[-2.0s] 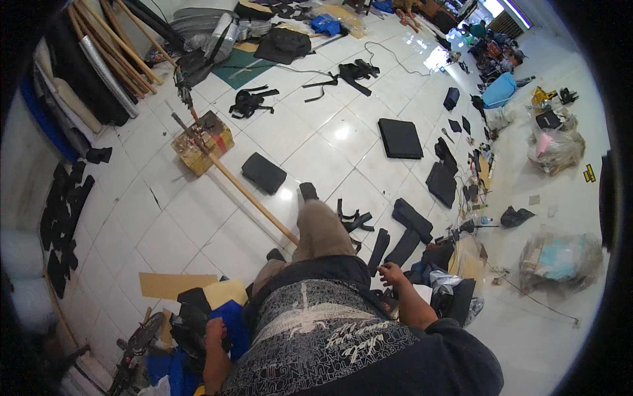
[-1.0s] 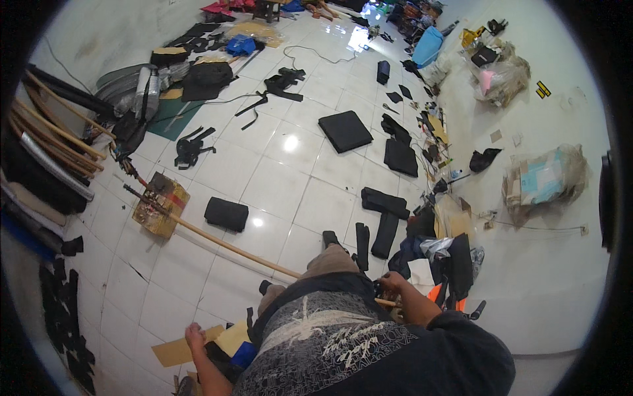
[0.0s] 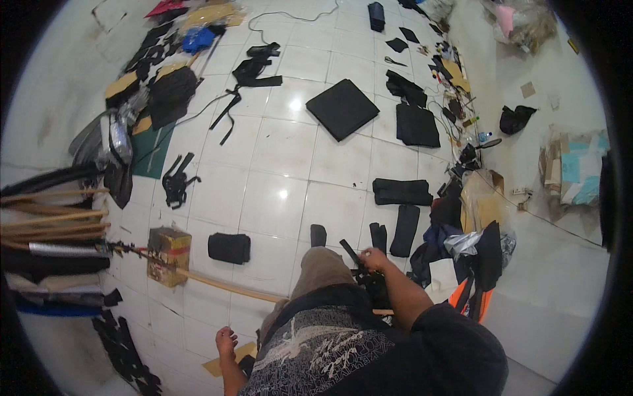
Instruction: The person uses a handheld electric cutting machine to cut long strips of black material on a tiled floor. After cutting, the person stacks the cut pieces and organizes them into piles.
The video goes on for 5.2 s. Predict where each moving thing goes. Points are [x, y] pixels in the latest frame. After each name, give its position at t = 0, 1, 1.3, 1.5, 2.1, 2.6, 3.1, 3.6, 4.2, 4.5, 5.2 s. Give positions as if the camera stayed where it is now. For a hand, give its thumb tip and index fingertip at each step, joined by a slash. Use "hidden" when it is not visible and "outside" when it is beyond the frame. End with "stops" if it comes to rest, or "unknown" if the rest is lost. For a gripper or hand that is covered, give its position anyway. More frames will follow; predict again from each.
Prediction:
stack of long black strips: [377, 16] [377, 16] [377, 16] [377, 16] [377, 16] [377, 16] [365, 13] [363, 14] [364, 9] [367, 6] outside
left hand: [227, 329]/[228, 329] [189, 104]/[187, 108] [223, 27]/[222, 30] [238, 20]/[236, 23] outside outside [363, 15]/[359, 21] [361, 16]/[360, 21] [358, 10]/[357, 15] [357, 2]/[354, 7] outside
right hand: [358, 257]/[361, 258] [344, 141]/[345, 150] [323, 116]/[322, 125] [339, 69]/[340, 78] [363, 4]/[363, 15] outside/[381, 7] [368, 15]/[369, 24] [366, 17]/[367, 26] [364, 12]/[359, 20] [363, 5]/[356, 13] outside

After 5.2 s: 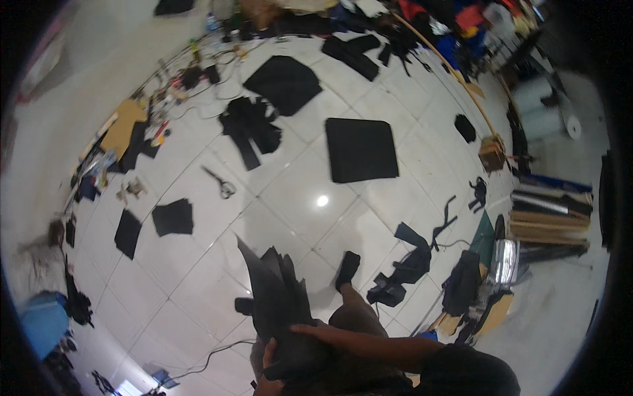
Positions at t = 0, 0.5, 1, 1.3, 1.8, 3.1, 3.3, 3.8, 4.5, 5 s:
stack of long black strips: [280, 307] [418, 264] [460, 226] [479, 184] [476, 111] [421, 134] stops
left hand: [269, 338]/[286, 331] [429, 266]/[427, 270] [467, 215]/[464, 228] [486, 168]/[483, 182] [484, 97]/[480, 106] [407, 134]/[398, 135] [367, 126]/[361, 128] [319, 141]/[311, 148] [343, 153]/[325, 155] [339, 152]/[325, 155]
right hand: [293, 327]/[296, 330] [448, 259]/[426, 268] [479, 217]/[459, 231] [493, 179]/[475, 190] [488, 108]/[476, 113] [433, 151]/[426, 154] [440, 146]/[436, 150] [436, 123]/[436, 122] [382, 151]/[383, 151] [382, 144]/[383, 146]

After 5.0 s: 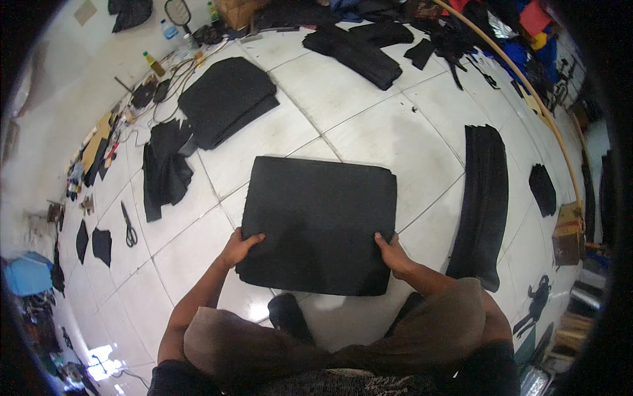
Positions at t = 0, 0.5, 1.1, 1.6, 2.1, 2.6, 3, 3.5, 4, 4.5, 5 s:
stack of square black sheets: [318, 226] [316, 228] [316, 230] [319, 197] [333, 190] [333, 200] [331, 200] [323, 180] [327, 162] [328, 156] [333, 148]
left hand: [262, 235]/[250, 232] [260, 236]/[256, 234] [255, 237]/[253, 228] [322, 209]/[300, 182] [367, 232]/[343, 203] [310, 163]/[285, 149] [319, 179]/[303, 165] [314, 160]/[293, 146] [328, 149]/[296, 131] [330, 145]/[295, 133] [331, 143]/[301, 130]
right hand: [374, 233]/[386, 231] [374, 238]/[393, 240] [367, 244]/[372, 232] [346, 210]/[330, 216] [366, 213]/[343, 212] [380, 197]/[354, 201] [373, 192]/[348, 200] [361, 169]/[337, 183] [390, 168]/[386, 180] [443, 91]/[445, 91] [450, 84]/[457, 91]

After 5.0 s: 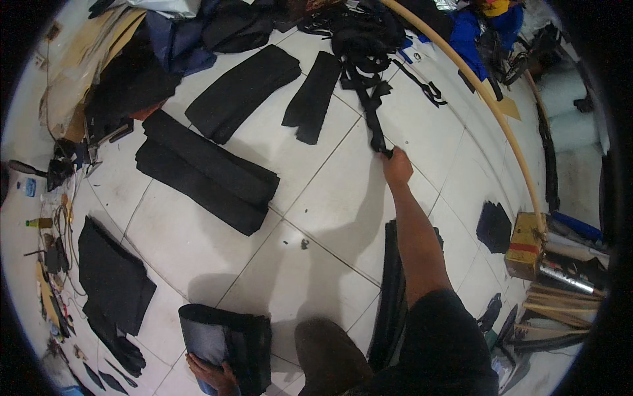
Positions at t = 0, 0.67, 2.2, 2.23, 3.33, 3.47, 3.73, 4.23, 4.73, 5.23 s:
stack of square black sheets: [228, 346] [230, 363] [218, 380] [218, 379] [217, 384] [219, 381] [226, 373] [237, 360] [233, 349] [217, 324]
long curled black offcut strap: [375, 127] [403, 230] [393, 161] stops
left hand: [223, 359]/[192, 355] [223, 362]/[190, 358] [230, 383]/[195, 381] [231, 385]/[196, 383] [232, 391]/[202, 389] [232, 389]/[201, 387] [230, 383]/[201, 384] [203, 370]/[189, 362] [218, 371]/[191, 347] [195, 342]/[180, 323]
right hand: [381, 155]/[392, 162] [469, 164]/[459, 161] [208, 371]/[188, 352] [205, 371]/[185, 352] [217, 365]/[196, 357] [217, 363]/[196, 355] [216, 361]/[197, 352] [231, 368]/[216, 349] [331, 395]/[333, 388] outside

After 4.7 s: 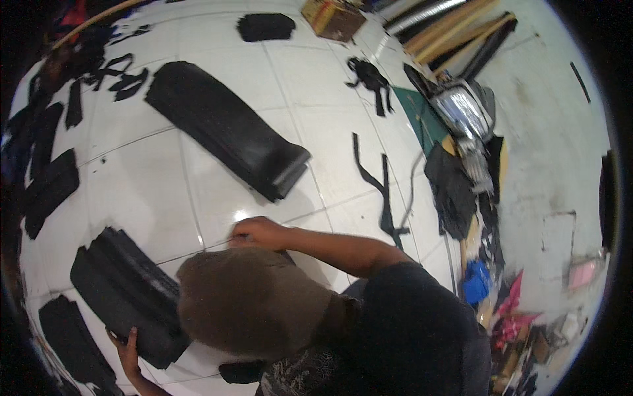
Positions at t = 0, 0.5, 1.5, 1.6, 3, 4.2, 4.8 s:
stack of square black sheets: [129, 295] [124, 295] [132, 296] [131, 300] [125, 309] [112, 295] [93, 274]
thin black offcut strap: [379, 186] [383, 187] [381, 181] [375, 181] [358, 112] [334, 103] [334, 103]
left hand: [132, 329]/[107, 327] [108, 320]/[103, 321] [92, 319]/[83, 318] [93, 321]/[83, 319] [91, 312]/[83, 313] [91, 291]/[74, 301] [71, 288]/[60, 299]
right hand: [238, 247]/[237, 239] [383, 217]/[390, 213] [397, 199]/[401, 202] [387, 212]/[394, 212] [388, 88]/[393, 79] [90, 151]/[91, 131] [86, 146]/[90, 129]

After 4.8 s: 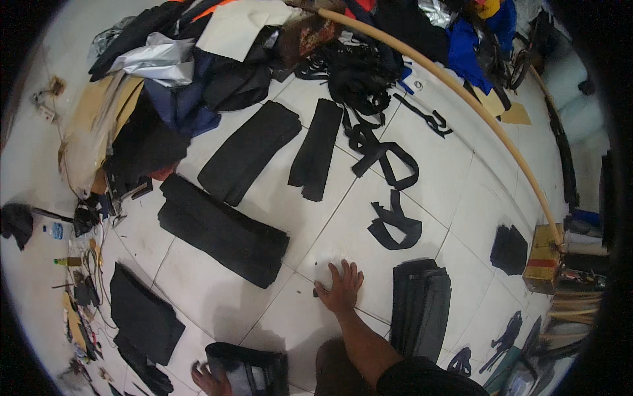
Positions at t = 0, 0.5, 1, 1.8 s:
stack of square black sheets: [247, 370] [246, 354] stops
left hand: [219, 367]/[196, 358] [257, 134]/[241, 122] [262, 138]/[244, 122] [262, 138]/[244, 122]
right hand: [318, 283]/[333, 267] [318, 276]/[329, 262] [323, 252]/[332, 241] [397, 66]/[393, 65]

